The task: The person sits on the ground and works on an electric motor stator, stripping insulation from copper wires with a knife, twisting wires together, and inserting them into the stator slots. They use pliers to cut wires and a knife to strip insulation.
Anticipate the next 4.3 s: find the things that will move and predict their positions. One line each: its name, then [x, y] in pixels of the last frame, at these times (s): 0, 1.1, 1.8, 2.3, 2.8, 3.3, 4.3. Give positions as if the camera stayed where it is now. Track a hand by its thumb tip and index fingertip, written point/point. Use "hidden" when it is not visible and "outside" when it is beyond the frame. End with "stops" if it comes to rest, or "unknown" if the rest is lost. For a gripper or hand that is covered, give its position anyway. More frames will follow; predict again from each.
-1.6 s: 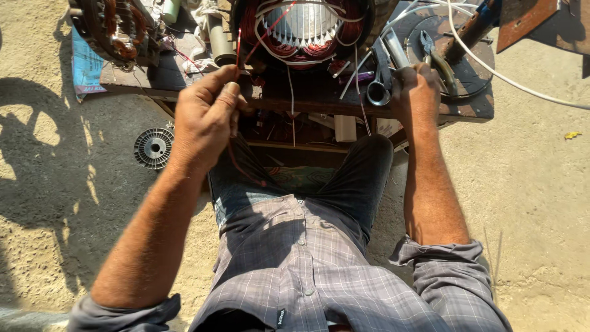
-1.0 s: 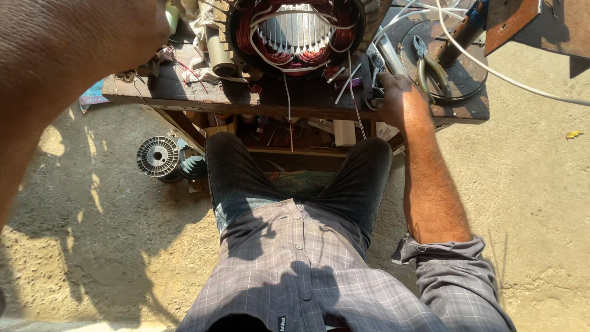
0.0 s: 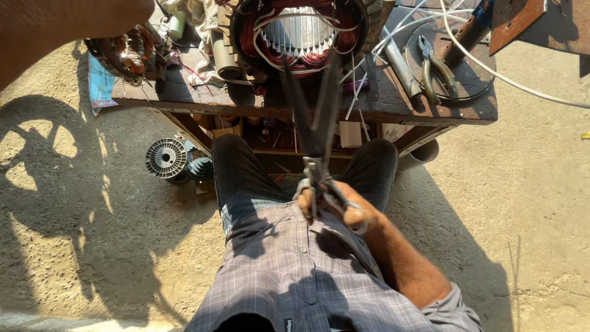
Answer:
large metal scissors: [315, 157] [227, 102] [365, 162] [419, 115] [410, 52] [415, 59] [415, 59]
long-bladed knife: [383, 81] [383, 81] [383, 81] [383, 81] [383, 81] [376, 77] [348, 175]
long red copper wire strands: hidden [82, 97] [148, 89] [196, 78] [206, 61] [203, 63] [196, 75]
left hand: [159, 27]/[154, 21] [179, 20]/[165, 19] [148, 23]/[155, 17] outside [208, 58]/[207, 51] [212, 48]/[216, 45] [293, 138]/[296, 134]
right hand: [358, 216]/[309, 203] [249, 149]/[228, 156] [354, 208]/[355, 203] [407, 154]/[416, 165] [420, 92]/[420, 78] [373, 98]/[391, 103] [355, 181]/[352, 173]

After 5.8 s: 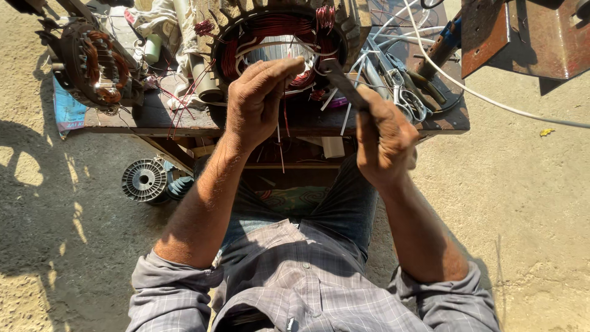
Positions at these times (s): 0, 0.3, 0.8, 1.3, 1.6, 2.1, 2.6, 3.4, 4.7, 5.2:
long-bladed knife: [350, 90] [313, 89] [309, 125] [318, 105] [316, 89] [330, 116] [331, 157] [360, 139] [350, 68] [350, 100]
copper lead wire strands: [284, 106] [303, 84] [310, 99] [318, 100] [326, 99] [316, 104] [317, 115] [348, 76] [351, 99] [334, 40]
left hand: [287, 74]/[299, 58] [294, 84]/[311, 65] [309, 86]/[319, 79] [310, 80]/[317, 76] [310, 81]/[317, 78] [312, 87]/[311, 85] [306, 92]/[310, 86] [323, 92]/[328, 79] [330, 83]/[331, 74] [313, 59]/[320, 59]
right hand: [359, 112]/[360, 96] [298, 99]/[324, 86] [313, 126]/[335, 126] [295, 130]/[333, 105] [308, 101]/[327, 102] [335, 119]/[364, 115] [321, 145]/[357, 152] [340, 138]/[349, 145] [333, 97]/[328, 97] [363, 111]/[358, 99]

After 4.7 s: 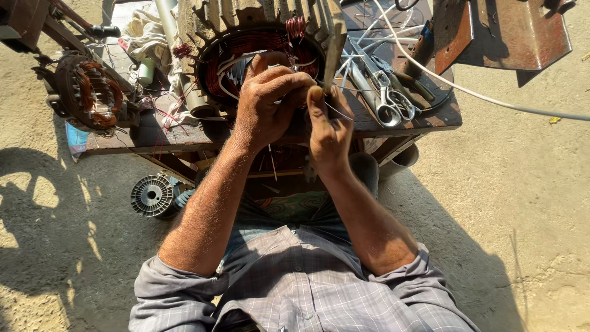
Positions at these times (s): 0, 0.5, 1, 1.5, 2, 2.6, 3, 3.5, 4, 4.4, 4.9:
long-bladed knife: [330, 74] [333, 106] [297, 82] [303, 97] [354, 100] [343, 117] [410, 92] [348, 138] [361, 105] [308, 120] [285, 130]
copper lead wire strands: [330, 104] [308, 51] [326, 82] [333, 99] [319, 104] [320, 107] [320, 106] [317, 110] [323, 117] [299, 105] [292, 107]
left hand: [312, 89]/[313, 81] [292, 68]/[300, 68] [301, 91]/[303, 90] [304, 110]/[300, 105] [304, 111]/[300, 106] [301, 111]/[299, 104] [299, 110]/[295, 102] [304, 111]/[301, 102] [294, 115]/[301, 104] [292, 115]/[296, 101] [288, 115]/[294, 102]
right hand: [318, 103]/[314, 103] [347, 114]/[342, 103] [317, 98]/[317, 88] [313, 118]/[317, 106] [351, 119]/[342, 108] [343, 124]/[343, 105] [389, 112]/[380, 111] [341, 120]/[340, 117] [363, 133]/[360, 116] [304, 133]/[321, 109] [296, 131]/[293, 114]

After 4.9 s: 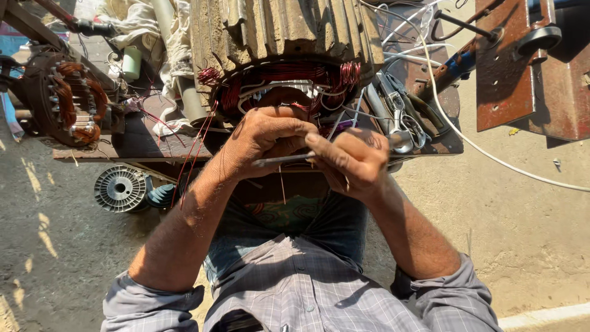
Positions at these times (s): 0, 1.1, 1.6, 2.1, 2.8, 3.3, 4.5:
long-bladed knife: [304, 159] [332, 165] [312, 134] [320, 121] [368, 158] [378, 154] [307, 199]
copper lead wire strands: [315, 136] [321, 120] [356, 126] [358, 131] [345, 137] [332, 154] [320, 162]
left hand: [309, 144]/[318, 132] [300, 124]/[310, 125] [322, 133]/[327, 127] [325, 137]/[328, 130] [321, 137]/[323, 131] [304, 142]/[314, 132] [308, 145]/[312, 138]
right hand: [314, 160]/[316, 144] [347, 166]/[350, 139] [346, 141]/[349, 123] [342, 148]/[343, 136] [387, 145]/[377, 138] [387, 152]/[380, 146] [328, 165]/[363, 177]

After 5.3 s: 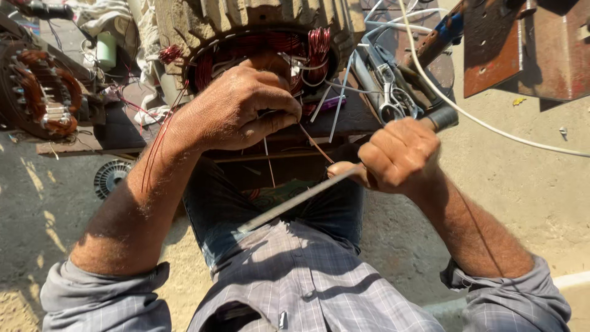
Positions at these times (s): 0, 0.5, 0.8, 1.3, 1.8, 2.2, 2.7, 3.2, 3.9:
long-bladed knife: [323, 186] [335, 195] [314, 151] [296, 106] [314, 86] [380, 112] [318, 68] [320, 68] [380, 135]
copper lead wire strands: [314, 143] [316, 140] [328, 133] [326, 143] [326, 138] [339, 118] [349, 106] [348, 114] [331, 116]
left hand: [291, 123]/[295, 116] [295, 121]/[298, 115] [301, 121]/[306, 113] [300, 120]/[306, 110] [300, 119]/[308, 110] [310, 114]/[312, 106] [319, 109]/[318, 99] [317, 112]/[316, 102] [301, 112]/[301, 106]
right hand: [333, 172]/[379, 168] [341, 165]/[382, 167] [312, 156]/[342, 148] [304, 130]/[311, 134] [306, 136]/[313, 134] [373, 148]/[359, 138] [327, 119]/[329, 107] [324, 133]/[331, 113] [371, 130]/[367, 117]

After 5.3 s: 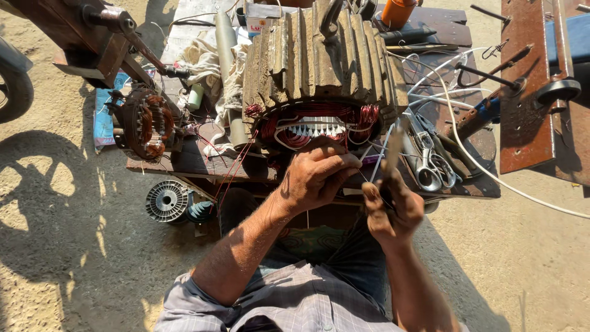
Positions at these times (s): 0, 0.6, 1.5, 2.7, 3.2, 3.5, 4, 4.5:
long-bladed knife: [392, 157] [473, 140] [273, 162] [318, 134] [325, 154] [409, 187] [398, 138] [366, 141]
copper lead wire strands: [367, 160] [355, 167] [332, 155] [373, 167] [371, 167] [368, 167] [368, 165] [370, 179]
left hand: [351, 169]/[355, 160] [336, 152]/[335, 145] [327, 163]/[329, 154] [340, 170]/[340, 163] [341, 170]/[341, 166] [339, 168]/[338, 165] [336, 164]/[343, 154] [328, 172]/[346, 161]
right hand: [378, 196]/[390, 171] [424, 165]/[424, 162] [322, 168]/[330, 142] [353, 178]/[352, 163] [357, 184]/[361, 165] [400, 176]/[398, 164] [398, 161]/[396, 156] [350, 185]/[363, 161]

